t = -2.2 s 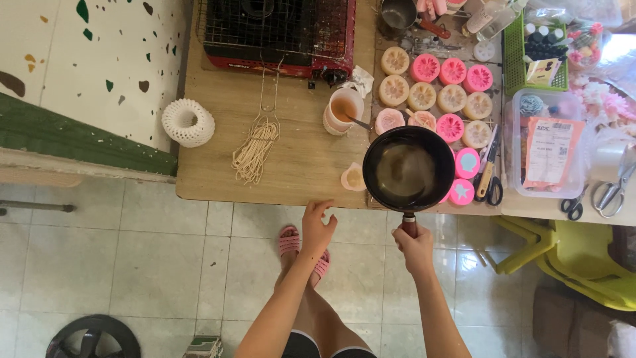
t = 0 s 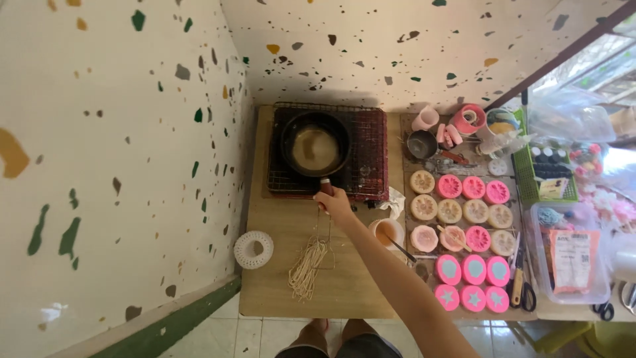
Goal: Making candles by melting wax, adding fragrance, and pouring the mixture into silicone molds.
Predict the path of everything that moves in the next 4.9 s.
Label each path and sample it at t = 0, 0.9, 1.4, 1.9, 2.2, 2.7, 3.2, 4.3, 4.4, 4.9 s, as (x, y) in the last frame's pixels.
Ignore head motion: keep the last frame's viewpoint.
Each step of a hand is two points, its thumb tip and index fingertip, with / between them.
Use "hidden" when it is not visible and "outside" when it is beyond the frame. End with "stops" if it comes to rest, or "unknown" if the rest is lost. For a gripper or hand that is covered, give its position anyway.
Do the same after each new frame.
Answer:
black saucepan with wooden handle: (316, 145) (306, 136) stops
clear fragrance bottle: (511, 144) (511, 144) (511, 144) (504, 143) (546, 182) (572, 286) (544, 288) (418, 272) (409, 268) (388, 265)
small bottle cap: hidden hidden hidden hidden hidden (615, 282) (594, 275) hidden hidden hidden
right hand: (316, 196)/(321, 198) (470, 207)/(471, 196) (528, 155)/(532, 153) (508, 143)/(513, 136) (557, 172)/(568, 171) (627, 291)/(615, 273) (611, 282)/(608, 274) (522, 242)/(522, 236) (551, 214)/(548, 216) (578, 173)/(578, 176)

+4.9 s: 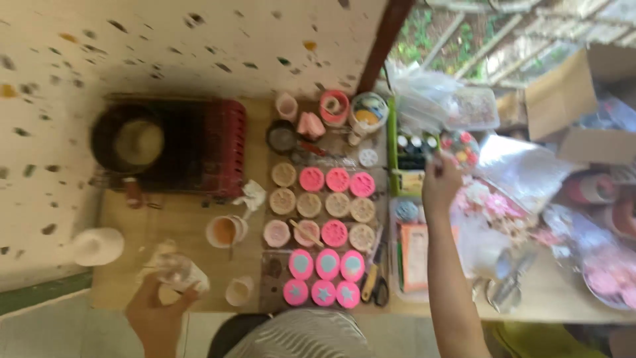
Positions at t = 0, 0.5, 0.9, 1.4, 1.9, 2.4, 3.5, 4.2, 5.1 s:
clear fragrance bottle: (180, 272) (177, 286) (190, 301) (203, 303) (206, 312) (208, 314) (204, 287) (202, 290) (210, 293)
clear plastic pipette: (443, 156) (263, 286) (244, 305) (228, 328) (228, 325) (225, 321) (255, 303) (240, 311) (235, 311)
left hand: (195, 287)/(176, 274) (190, 299)/(167, 286) (197, 313)/(182, 294) (203, 317)/(192, 295) (205, 324)/(197, 304) (205, 327)/(197, 307) (204, 299)/(195, 281) (203, 303)/(192, 285) (207, 306)/(200, 287)
right hand: (427, 165)/(429, 168) (278, 282)/(276, 279) (254, 302)/(258, 296) (257, 338)/(253, 327) (239, 325)/(242, 318) (233, 323)/(237, 314) (280, 306)/(278, 308) (255, 313)/(257, 306) (255, 317)/(255, 311)

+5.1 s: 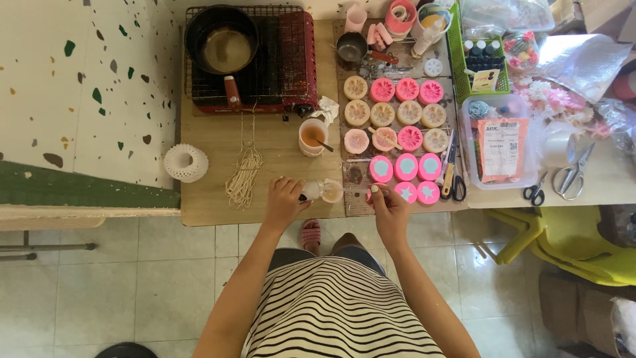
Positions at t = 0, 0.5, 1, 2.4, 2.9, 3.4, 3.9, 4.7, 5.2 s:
clear fragrance bottle: (312, 191) (321, 196) (322, 195) (296, 193) (293, 193) (298, 191) (303, 176) (356, 168) (408, 149)
clear plastic pipette: (353, 189) (344, 196) (343, 195) (353, 193) (353, 192) (361, 193) (420, 146) (508, 61) hidden
left hand: (309, 205)/(304, 184) (317, 209)/(314, 188) (316, 208)/(313, 187) (298, 203)/(288, 186) (296, 204)/(286, 187) (302, 201)/(289, 185) (314, 184)/(298, 174) (364, 170)/(350, 162) (415, 155)/(403, 139)
right hand: (376, 188)/(371, 188) (357, 192)/(356, 191) (355, 192)/(355, 191) (368, 194)/(369, 190) (366, 199)/(366, 192) (372, 195)/(372, 189) (429, 150)/(427, 148) (503, 73)/(517, 56) (427, 180)/(429, 172)

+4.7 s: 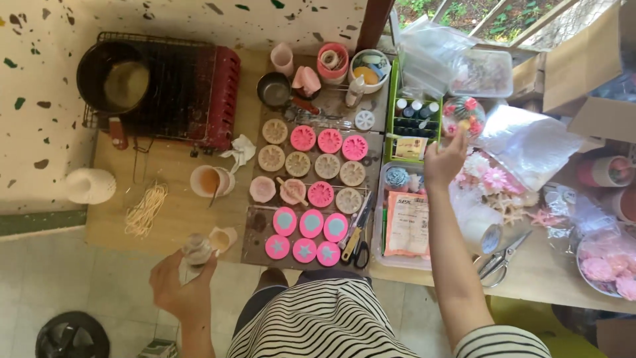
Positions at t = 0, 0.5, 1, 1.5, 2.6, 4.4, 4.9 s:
clear fragrance bottle: (197, 255) (253, 246) (270, 251) (270, 253) (286, 256) (365, 101) (363, 97)
left hand: (214, 254)/(186, 250) (266, 249)/(244, 236) (281, 257)/(261, 243) (283, 259)/(263, 241) (291, 263)/(274, 244) (277, 266)/(270, 255) unknown
right hand: (433, 143)/(450, 127) (339, 243)/(343, 234) (337, 246)/(341, 239) (334, 250)/(340, 238) (339, 240)/(339, 231) (369, 95)/(385, 97) (383, 157)/(383, 156)

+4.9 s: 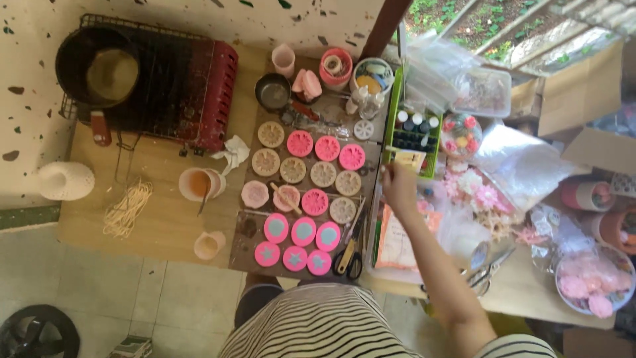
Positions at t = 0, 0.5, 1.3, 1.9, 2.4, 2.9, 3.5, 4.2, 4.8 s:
small plastic measuring cup of pale wax: (209, 246) (209, 246) (202, 259) (196, 255) (183, 244) (172, 230) stops
metal spoon: (204, 200) (204, 200) (204, 200) (204, 200) (204, 200) (204, 200) (187, 192) (178, 192) (157, 211)
right hand: (385, 169)/(385, 168) (340, 258)/(343, 254) (228, 252)/(230, 240) (218, 252)/(224, 248) (201, 244)/(210, 243) (190, 230)/(198, 227) (170, 201)/(175, 195) (160, 194)/(163, 189) (157, 248)/(146, 234)

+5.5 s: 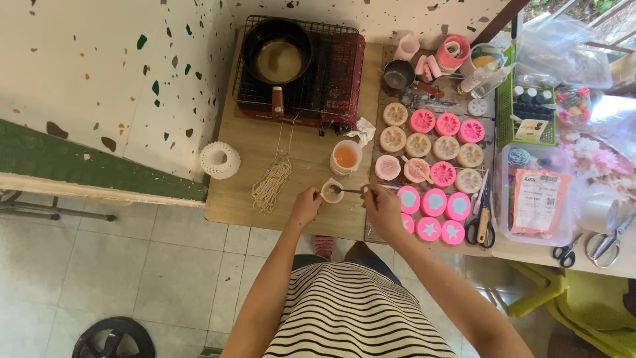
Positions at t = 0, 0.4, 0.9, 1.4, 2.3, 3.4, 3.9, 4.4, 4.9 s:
metal spoon: (347, 190) (333, 191) (332, 191) (331, 190) (332, 188) (330, 187) (332, 187) (333, 194) (345, 194)
left hand: (321, 195)/(321, 197) (322, 194)/(322, 196) (322, 193)/(321, 197) (322, 193)/(322, 197) (320, 192)/(320, 195) (322, 192)/(319, 193) (322, 193)/(319, 192) (321, 193)/(319, 193) (348, 206)/(325, 180)
right hand: (367, 190)/(365, 187) (339, 197)/(335, 192) (337, 191)/(336, 189) (335, 191)/(335, 188) (333, 190)/(337, 190) (334, 189)/(333, 186) (337, 190)/(334, 186) (340, 199)/(338, 195) (360, 215)/(359, 205)

